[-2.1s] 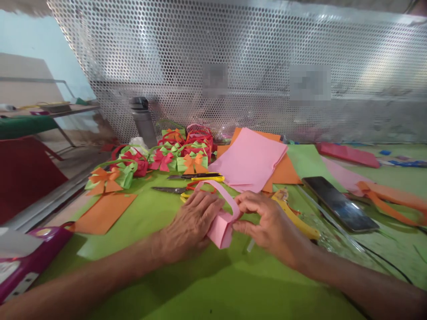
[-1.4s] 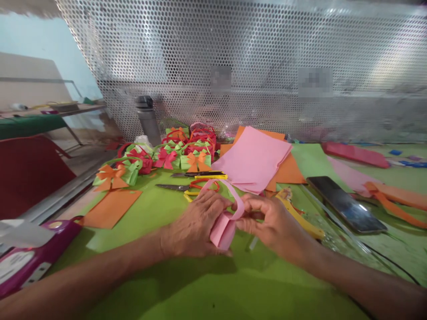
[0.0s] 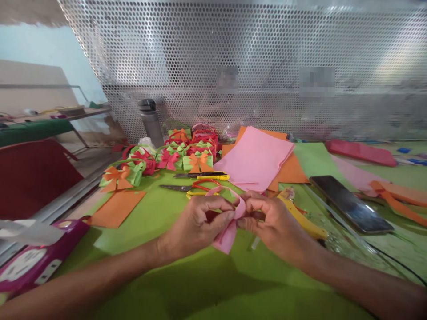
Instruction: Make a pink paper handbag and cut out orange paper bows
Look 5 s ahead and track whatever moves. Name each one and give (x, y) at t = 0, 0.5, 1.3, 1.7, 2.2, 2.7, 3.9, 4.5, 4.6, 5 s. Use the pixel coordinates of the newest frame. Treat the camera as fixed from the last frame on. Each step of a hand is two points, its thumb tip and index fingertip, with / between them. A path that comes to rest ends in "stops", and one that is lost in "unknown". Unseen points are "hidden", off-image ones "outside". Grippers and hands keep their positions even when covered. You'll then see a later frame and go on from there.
pink paper handbag: (227, 229) (228, 230) (226, 227) (228, 221) (230, 222) (229, 222) (222, 224) (217, 227) (217, 228) (224, 230)
left hand: (234, 213)/(233, 227) (233, 212)/(234, 224) (224, 212)/(227, 219) (223, 216)/(231, 220) (226, 219)/(231, 227) (232, 220)/(234, 228) (227, 238)/(230, 210) (228, 236)/(232, 208) (230, 241)/(233, 207) (235, 242)/(240, 214)
right hand: (236, 218)/(236, 224) (232, 218)/(239, 227) (238, 225)/(233, 222) (231, 233)/(224, 238) (243, 225)/(240, 237) (243, 226)/(239, 235) (241, 224)/(240, 233) (241, 217)/(239, 223) (242, 215)/(239, 218) (236, 227)/(235, 225)

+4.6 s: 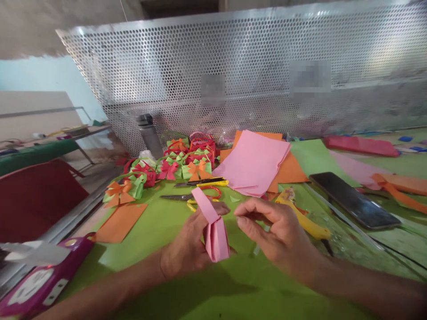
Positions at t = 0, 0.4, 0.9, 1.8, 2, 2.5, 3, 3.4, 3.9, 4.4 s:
pink paper handbag: (216, 236) (222, 237) (220, 235) (218, 229) (219, 224) (211, 210) (228, 188) (224, 209) (226, 212) (227, 213)
left hand: (230, 248)/(229, 213) (235, 249)/(238, 220) (234, 238)/(237, 219) (222, 249)/(227, 208) (211, 233)/(220, 197) (206, 216)/(216, 189) (212, 212)/(209, 216) (215, 220)/(221, 199) (217, 220)/(224, 205) (217, 222)/(225, 213)
right hand: (238, 221)/(235, 225) (233, 233)/(232, 231) (232, 236)/(234, 233) (235, 220)/(231, 221) (238, 207)/(236, 209) (227, 240)/(232, 186) (243, 201)/(240, 177) (237, 214)/(227, 197) (233, 220)/(226, 203) (234, 217)/(227, 206)

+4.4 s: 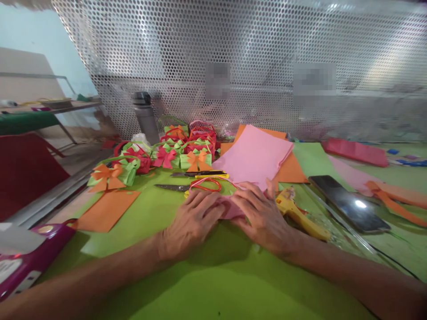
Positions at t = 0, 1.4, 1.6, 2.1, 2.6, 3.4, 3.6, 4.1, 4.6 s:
pink paper handbag: (229, 208) (218, 210) (217, 209) (223, 210) (223, 211) (220, 210) (220, 210) (217, 206) (216, 209)
left hand: (217, 217)/(226, 208) (228, 246)/(231, 220) (225, 245)/(231, 216) (228, 245)/(226, 211) (227, 239)/(229, 210) (229, 242)/(236, 209) (231, 242)/(236, 209) (226, 232)/(235, 202) (218, 222)/(236, 205)
right hand: (235, 213)/(229, 200) (245, 223)/(235, 214) (245, 224)/(233, 218) (250, 193)/(244, 196) (254, 220)/(243, 214) (251, 215)/(242, 209) (245, 212)/(239, 206) (250, 212)/(246, 213) (244, 217)/(244, 217)

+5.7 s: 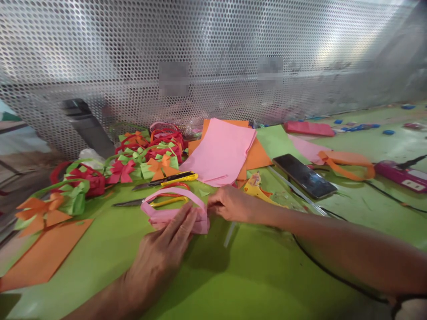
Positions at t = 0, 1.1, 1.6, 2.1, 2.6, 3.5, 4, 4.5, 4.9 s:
pink paper handbag: (180, 217) (178, 219) (176, 219) (181, 206) (180, 217) (186, 222) (193, 198) (189, 208) (186, 208)
scissors with red and yellow handles: (144, 203) (144, 203) (144, 203) (144, 203) (144, 203) (144, 203) (148, 205) (137, 197) (126, 196)
left hand: (187, 230)/(196, 210) (186, 232)/(197, 209) (185, 231)/(194, 209) (152, 199)/(151, 196) (168, 210)/(167, 218) (168, 212)/(171, 216) (161, 211)/(170, 212) (158, 202)/(163, 208) (112, 196)/(122, 179)
right hand: (213, 211)/(212, 219) (212, 213)/(203, 206) (195, 208)/(199, 212) (202, 193)/(209, 198) (201, 200)/(207, 204) (205, 205)/(210, 211) (209, 184)/(215, 189) (205, 191)/(210, 196) (201, 192)/(205, 196)

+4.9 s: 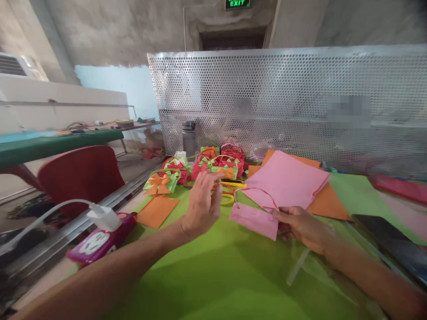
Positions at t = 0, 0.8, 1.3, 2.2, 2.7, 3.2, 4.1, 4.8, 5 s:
pink paper handbag: (254, 220) (241, 209) stops
small orange paper square: (157, 211) (157, 211) (157, 211) (168, 207) (171, 206) (196, 207) (281, 212) (255, 213) (255, 215)
left hand: (220, 188)/(226, 179) (199, 215)/(205, 218) (169, 209)/(171, 216) (168, 211)/(164, 216) (174, 211)/(164, 215) unknown
right hand: (269, 213)/(269, 218) (262, 206)/(263, 195) (265, 203)/(265, 190) (261, 215)/(258, 199) (262, 214)/(259, 199) (263, 214)/(259, 198) (282, 194)/(279, 202) unknown

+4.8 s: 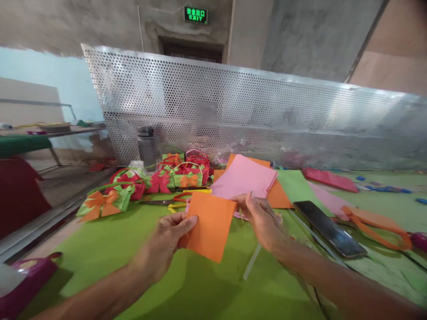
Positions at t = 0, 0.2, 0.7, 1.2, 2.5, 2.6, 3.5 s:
small orange paper square: (209, 225) (209, 227) (206, 223) (208, 222) (233, 232) (231, 232) (221, 238)
left hand: (202, 219)/(199, 225) (203, 221)/(200, 226) (192, 211)/(205, 211) (197, 217)/(209, 214) (201, 221)/(210, 217) (209, 234)/(213, 223) (207, 233)/(221, 236)

